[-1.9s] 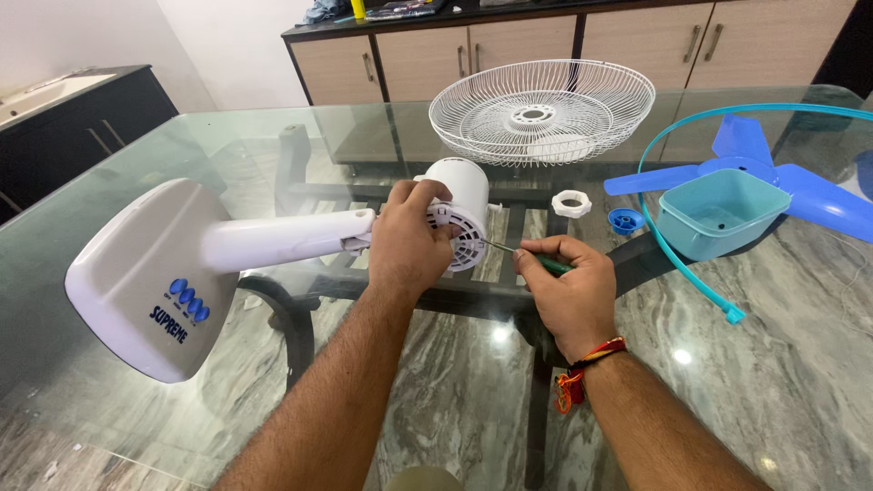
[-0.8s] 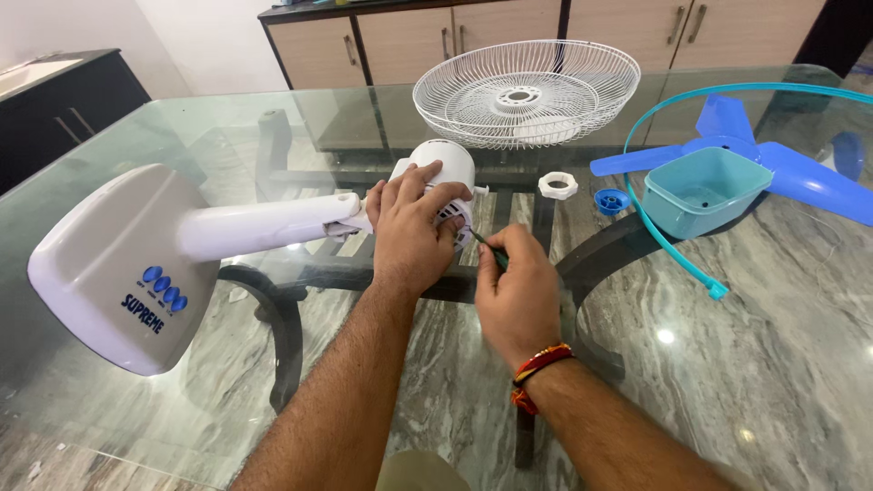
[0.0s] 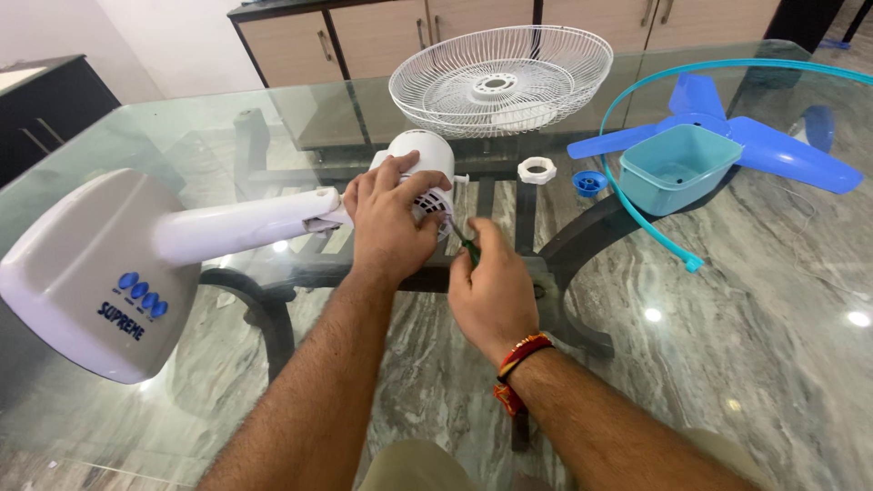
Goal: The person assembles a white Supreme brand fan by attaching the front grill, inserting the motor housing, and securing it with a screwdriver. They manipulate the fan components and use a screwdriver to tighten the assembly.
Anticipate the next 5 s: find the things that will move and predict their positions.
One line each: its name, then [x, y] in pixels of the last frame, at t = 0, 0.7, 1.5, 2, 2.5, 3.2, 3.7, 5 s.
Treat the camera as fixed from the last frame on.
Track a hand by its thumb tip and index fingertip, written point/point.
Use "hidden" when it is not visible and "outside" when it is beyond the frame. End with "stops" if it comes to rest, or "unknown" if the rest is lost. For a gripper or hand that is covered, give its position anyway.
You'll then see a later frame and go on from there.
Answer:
green-handled screwdriver: [469, 247] [489, 228] [418, 207] [395, 212] [390, 211] [386, 206] [378, 202] [394, 213]
left hand: [435, 225]/[444, 190] [453, 244]/[438, 162] [373, 202]/[360, 179] [378, 199]/[365, 182] [379, 198]/[366, 182] [378, 197]/[366, 181] [380, 202]/[366, 182] [388, 206]/[363, 180]
right hand: [460, 252]/[472, 221] [481, 236]/[482, 219] [409, 213]/[409, 199] [391, 219]/[394, 203] [391, 223]/[393, 207] [388, 220]/[391, 206] [376, 216]/[392, 212] [392, 222]/[397, 211]

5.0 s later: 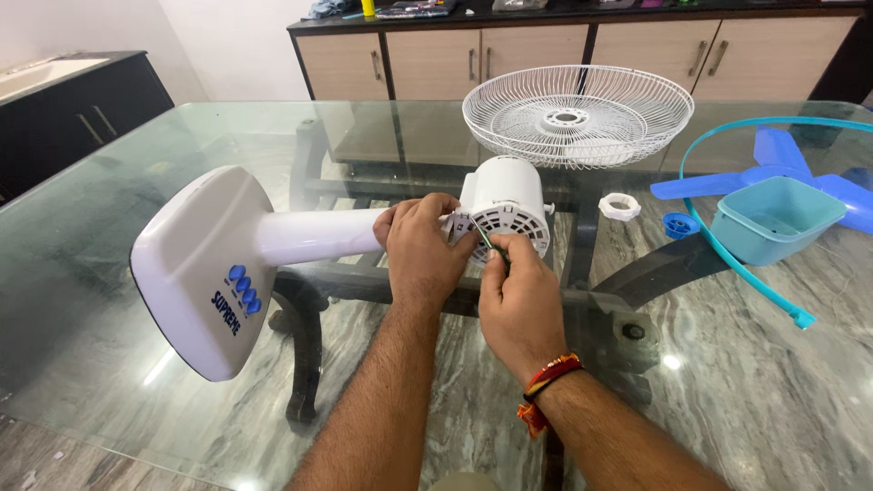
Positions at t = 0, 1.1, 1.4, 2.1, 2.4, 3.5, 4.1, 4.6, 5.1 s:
white Supreme table fan body: [322, 236] [325, 237] [326, 234] [326, 235] [331, 238] [342, 241] [338, 242] stops
green-handled screwdriver: [492, 247] [480, 246] [492, 242] [516, 243] [591, 271] [584, 286] [561, 288] [561, 285] [583, 279]
left hand: [476, 237]/[454, 209] [473, 238]/[456, 211] [477, 239]/[457, 212] [479, 238]/[459, 209] [482, 246]/[462, 211] [516, 267]/[541, 220] [517, 265]/[545, 222] [519, 271]/[543, 222] [521, 275]/[541, 224]
right hand: [492, 256]/[493, 245] [477, 246]/[481, 244] [495, 246]/[493, 241] [525, 251]/[514, 243] [577, 268]/[571, 263] [575, 282]/[571, 282] [555, 294]/[565, 283] [556, 290]/[564, 279] [577, 285]/[576, 273]

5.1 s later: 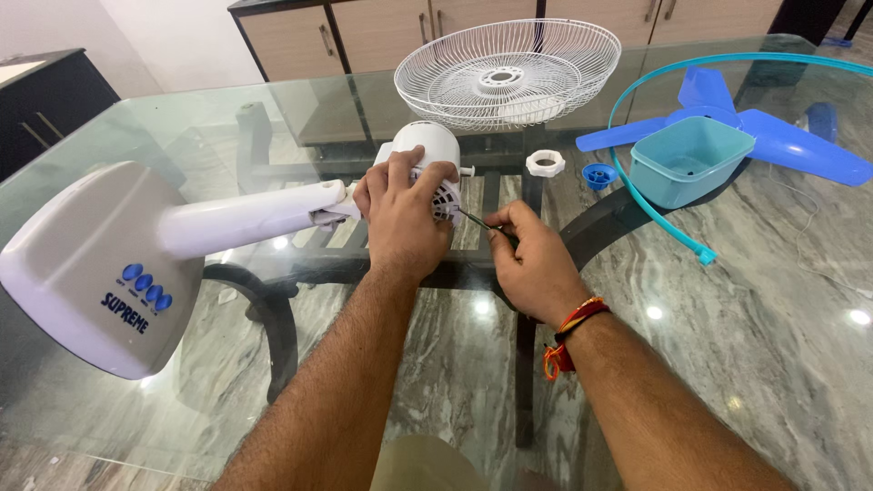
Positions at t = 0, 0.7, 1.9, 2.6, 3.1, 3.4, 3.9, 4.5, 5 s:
green-handled screwdriver: [496, 229] [481, 234] [474, 230] [493, 216] [487, 205] [476, 197] [490, 192] [498, 226] [503, 230]
right hand: [491, 235]/[491, 224] [475, 241]/[481, 234] [481, 233]/[475, 235] [474, 220]/[475, 207] [495, 214]/[478, 203] [499, 188]/[479, 195] [505, 183]/[489, 190] [508, 218]/[494, 214] [487, 233]/[482, 219]

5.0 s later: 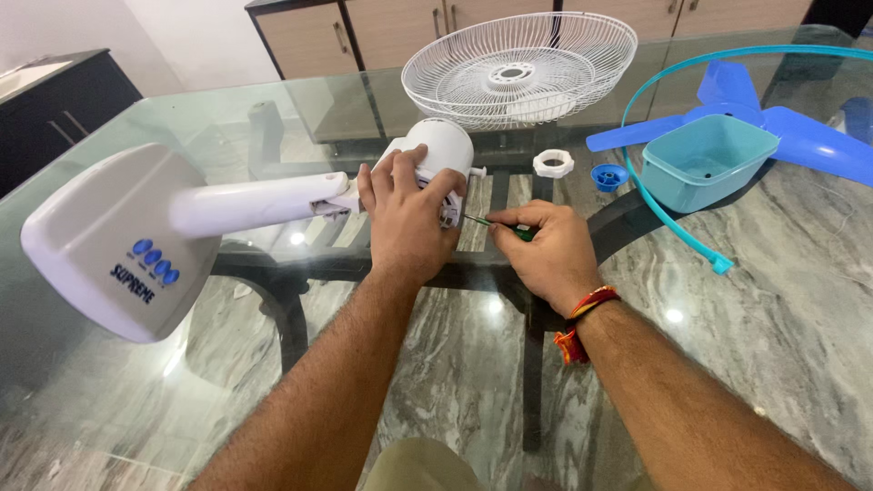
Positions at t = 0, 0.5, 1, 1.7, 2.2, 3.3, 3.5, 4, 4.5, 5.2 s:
green-handled screwdriver: [510, 229] [499, 231] [489, 237] [487, 224] [497, 203] [478, 202] [493, 210] [492, 235] [489, 236] [484, 236]
left hand: [449, 232]/[458, 191] [442, 243]/[448, 196] [448, 245]/[431, 155] [441, 243]/[375, 161] [463, 234]/[380, 160] [452, 236]/[375, 158] [460, 232]/[374, 158] [463, 235]/[376, 159] stops
right hand: [494, 231]/[489, 218] [484, 234]/[480, 225] [468, 241]/[463, 233] [484, 223]/[480, 219] [461, 223]/[470, 203] [438, 231]/[465, 215] [460, 222]/[467, 205] [483, 235]/[472, 222] [482, 236]/[464, 228] [481, 235]/[465, 226]

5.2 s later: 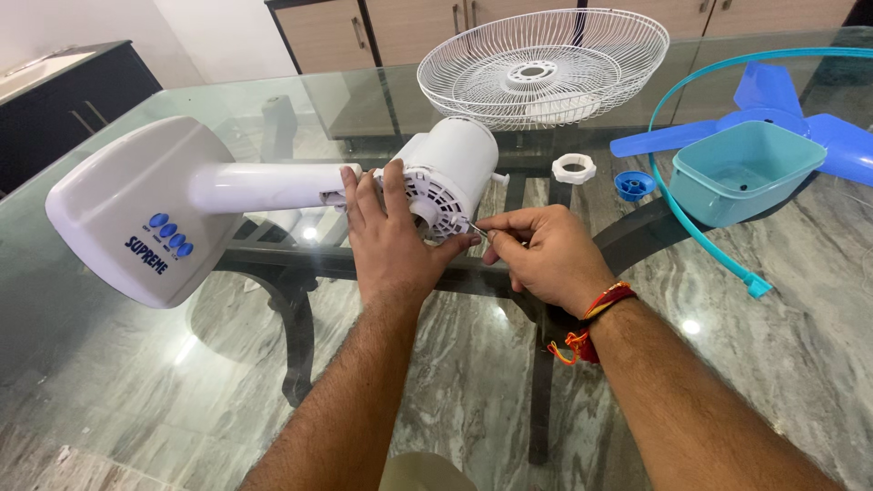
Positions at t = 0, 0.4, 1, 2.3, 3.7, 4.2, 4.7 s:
green-handled screwdriver: [496, 239] [479, 229] [485, 235] [486, 222] [508, 220] [529, 221] [527, 228]
left hand: [470, 244]/[392, 163] [465, 236]/[397, 159] [469, 234]/[399, 161] [469, 230]/[469, 170] [470, 236]/[475, 180] [469, 234]/[470, 178] [439, 227]/[411, 163]
right hand: [494, 238]/[477, 228] [478, 234]/[487, 229] [484, 241]/[486, 233] [483, 225]/[480, 224] [503, 212]/[501, 215] [523, 226]/[520, 215] [516, 234]/[514, 215]

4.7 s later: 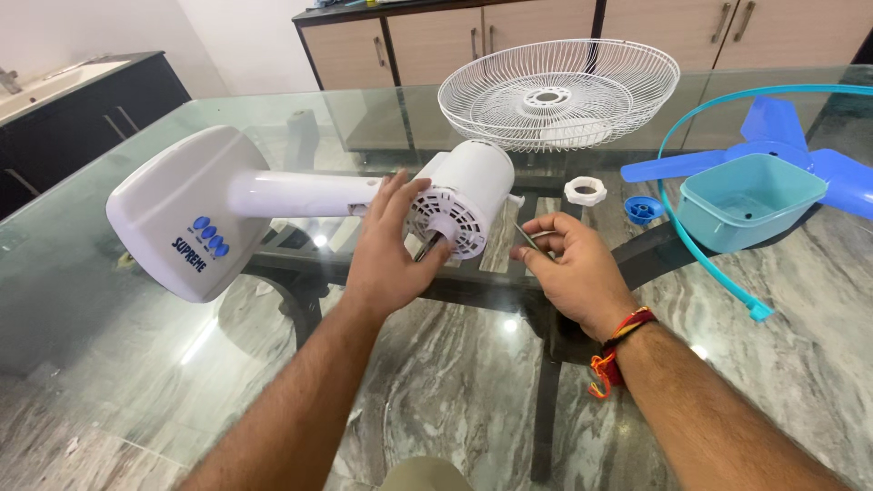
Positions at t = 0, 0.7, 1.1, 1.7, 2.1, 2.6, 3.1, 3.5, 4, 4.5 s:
white Supreme table fan body: [300, 194] [300, 188] [289, 220] [293, 213] [297, 215] [299, 197] [317, 192] [322, 192] [328, 180] [328, 180]
green-handled screwdriver: [536, 247] [539, 240] [546, 228] [547, 224] [540, 199] [566, 211] [574, 233] [603, 216] [620, 175] [608, 130]
left hand: [450, 242]/[428, 179] [414, 247]/[432, 169] [438, 181]/[445, 177] [394, 241]/[377, 210] [428, 232]/[414, 215] [429, 222]/[427, 212] [440, 212]/[448, 202] [467, 186]/[466, 185] [463, 186]/[419, 163] [536, 228]/[519, 171]
right hand: [525, 253]/[524, 234] [519, 249]/[517, 215] [517, 235]/[521, 184] [492, 241]/[506, 185] [512, 264]/[497, 156] [513, 240]/[525, 164] [529, 237]/[529, 196] [605, 223]/[584, 212] [602, 188]/[603, 168] [607, 118]/[612, 76]

